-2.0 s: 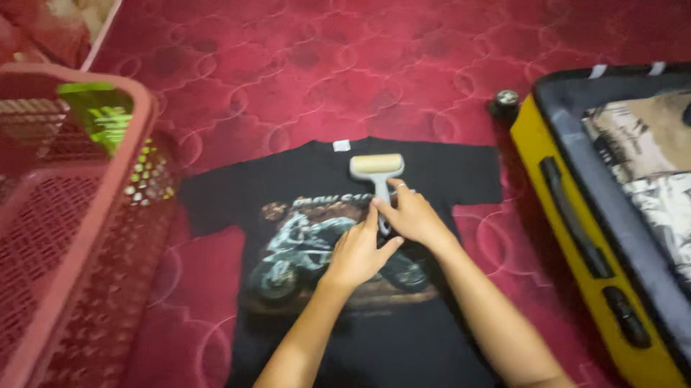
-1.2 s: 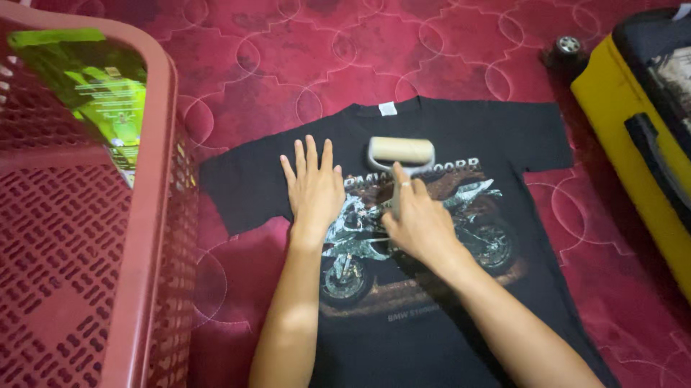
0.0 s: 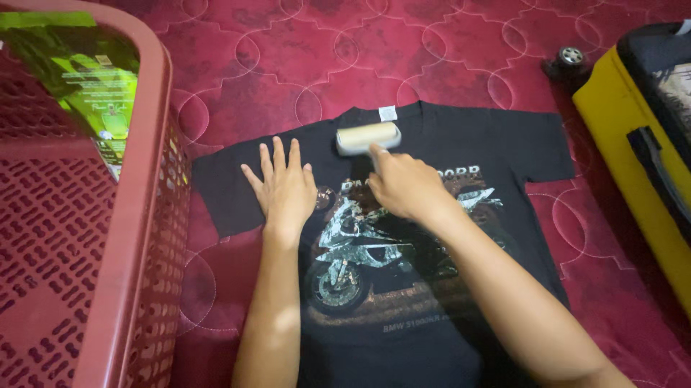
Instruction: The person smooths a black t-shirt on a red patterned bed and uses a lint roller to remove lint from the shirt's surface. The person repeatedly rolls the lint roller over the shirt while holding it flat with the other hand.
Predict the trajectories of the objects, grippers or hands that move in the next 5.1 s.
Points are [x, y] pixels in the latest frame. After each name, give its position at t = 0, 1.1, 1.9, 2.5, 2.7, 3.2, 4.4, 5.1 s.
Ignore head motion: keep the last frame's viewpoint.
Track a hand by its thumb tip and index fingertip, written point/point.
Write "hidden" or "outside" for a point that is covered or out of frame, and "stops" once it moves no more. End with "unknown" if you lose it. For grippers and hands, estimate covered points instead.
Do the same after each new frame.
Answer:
grey lint roller with cream roll: [369, 144] [307, 130] [297, 130] [297, 136] [304, 149] [319, 186] [352, 132] [374, 180]
left hand: [308, 168]/[292, 139] [275, 168]/[260, 141] [276, 168]/[262, 140] [275, 168]/[261, 140] [273, 168]/[259, 136] [274, 170]/[261, 140] [321, 167]/[310, 138] [321, 165]/[305, 137]
right hand: [375, 178]/[377, 147] [309, 168]/[312, 129] [304, 168]/[307, 136] [298, 176]/[302, 136] [311, 188]/[311, 150] [329, 218]/[327, 185] [352, 169]/[357, 135] [390, 205]/[388, 179]

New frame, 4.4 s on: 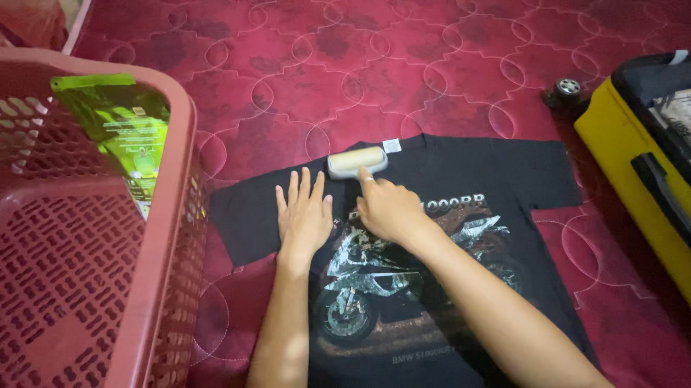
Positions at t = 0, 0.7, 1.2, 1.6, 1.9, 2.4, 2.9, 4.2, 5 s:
grey lint roller with cream roll: [358, 167] [380, 211] [373, 160] [375, 170] [370, 160] [390, 202] [367, 145] [329, 214] [312, 188]
left hand: [330, 199]/[320, 172] [330, 197]/[315, 171] [328, 199]/[313, 173] [328, 200]/[314, 175] [327, 198]/[313, 173] [329, 201]/[314, 174] [329, 200]/[314, 174] [283, 202]/[274, 176] [281, 202]/[271, 177]
right hand: [360, 201]/[364, 169] [396, 236]/[394, 210] [371, 187]/[378, 167] [379, 203]/[385, 173] [370, 188]/[375, 157] [400, 233]/[400, 201] [368, 181]/[373, 152] [345, 244]/[343, 210] [321, 228]/[321, 188]

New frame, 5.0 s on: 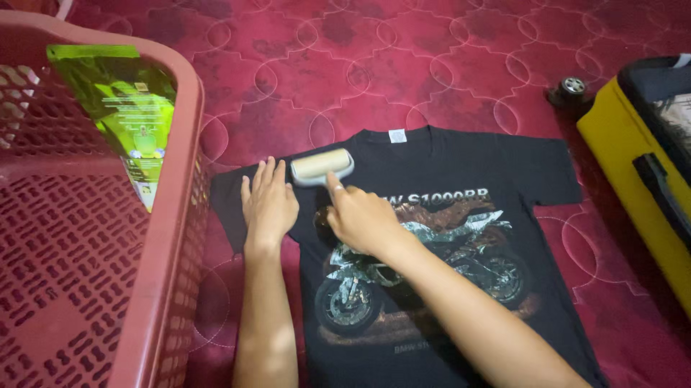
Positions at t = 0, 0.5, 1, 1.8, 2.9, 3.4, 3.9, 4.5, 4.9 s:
grey lint roller with cream roll: [324, 172] [359, 145] [371, 171] [395, 142] [376, 140] [362, 179] [359, 147] [325, 159] [320, 159]
left hand: [289, 187]/[280, 161] [333, 186]/[322, 159] [340, 187]/[333, 160] [353, 195]/[345, 167] [350, 194]/[341, 167] [311, 189]/[299, 164] [306, 189]/[295, 161] [295, 189]/[285, 163] [293, 190]/[283, 164]
right hand: [331, 212]/[332, 173] [359, 179]/[364, 150] [378, 204]/[378, 173] [392, 179]/[399, 144] [374, 176]/[379, 138] [367, 210]/[369, 180] [360, 182]/[362, 149] [328, 194]/[332, 163] [321, 200]/[326, 160]

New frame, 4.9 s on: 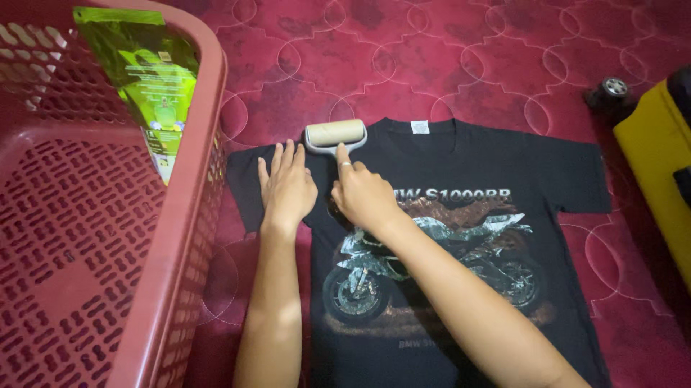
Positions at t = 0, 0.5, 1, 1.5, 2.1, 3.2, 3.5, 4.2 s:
grey lint roller with cream roll: [337, 141] [347, 182] [334, 135] [386, 162] [383, 141] [417, 146] [385, 153] [360, 173]
left hand: [306, 171]/[298, 143] [304, 171]/[297, 142] [303, 172]/[297, 145] [340, 176]/[333, 145] [348, 177]/[341, 148] [344, 178]/[337, 149] [345, 178]/[337, 150] [313, 178]/[307, 149]
right hand: [334, 183]/[343, 142] [348, 216]/[354, 187] [335, 177]/[341, 137] [391, 191]/[393, 156] [381, 178]/[387, 138] [414, 181]/[422, 149] [384, 185]/[390, 153] [371, 201]/[373, 168]

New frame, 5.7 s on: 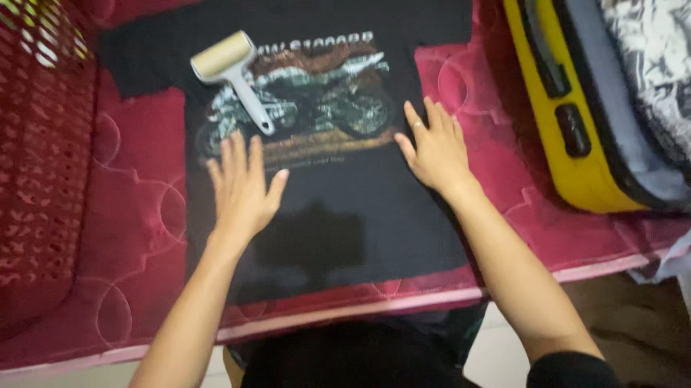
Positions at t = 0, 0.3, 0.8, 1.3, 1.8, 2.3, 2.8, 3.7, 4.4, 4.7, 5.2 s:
left hand: [286, 175]/[254, 140] [377, 211]/[368, 165] [363, 224]/[356, 174] [269, 196]/[245, 161] [321, 125]/[281, 82] [445, 140]/[421, 107] [425, 126]/[420, 110] [416, 145]/[418, 133] [437, 209]/[439, 168] [441, 229]/[446, 183] [406, 200]/[409, 179]
right hand: [398, 139]/[410, 104] [383, 189]/[380, 150] [374, 194]/[387, 147] [343, 172]/[351, 129] [398, 39]/[412, 13] [439, 27]/[454, 3] [462, 20]/[456, 3] [438, 150]/[447, 139] [446, 205]/[460, 185] [462, 218]/[458, 197] [421, 185]/[427, 149]

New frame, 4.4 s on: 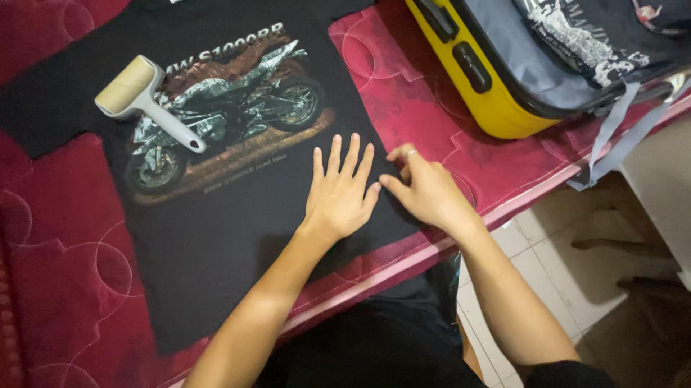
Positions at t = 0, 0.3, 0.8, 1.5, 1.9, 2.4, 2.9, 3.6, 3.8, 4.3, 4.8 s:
grey lint roller with cream roll: [142, 99] [142, 99] [142, 99] [117, 91] [48, 100] [51, 130] [11, 53] [43, 106] [9, 61] [13, 56] [42, 111]
left hand: [378, 186]/[368, 146] [387, 204]/[378, 159] [344, 187]/[342, 166] [197, 126]/[132, 95] [78, 131]/[25, 105] [64, 154]/[25, 134] [34, 69]/outside [61, 123]/[34, 113] [29, 82]/outside [44, 81]/outside [69, 137]/[24, 116]
right hand: [383, 180]/[391, 157] [402, 188]/[393, 169] [351, 168]/[347, 132] [211, 147]/[201, 113] [140, 111]/[129, 88] [88, 73]/[73, 57] [100, 73]/[85, 49] [101, 73]/[79, 49] [100, 74]/[81, 50] stops

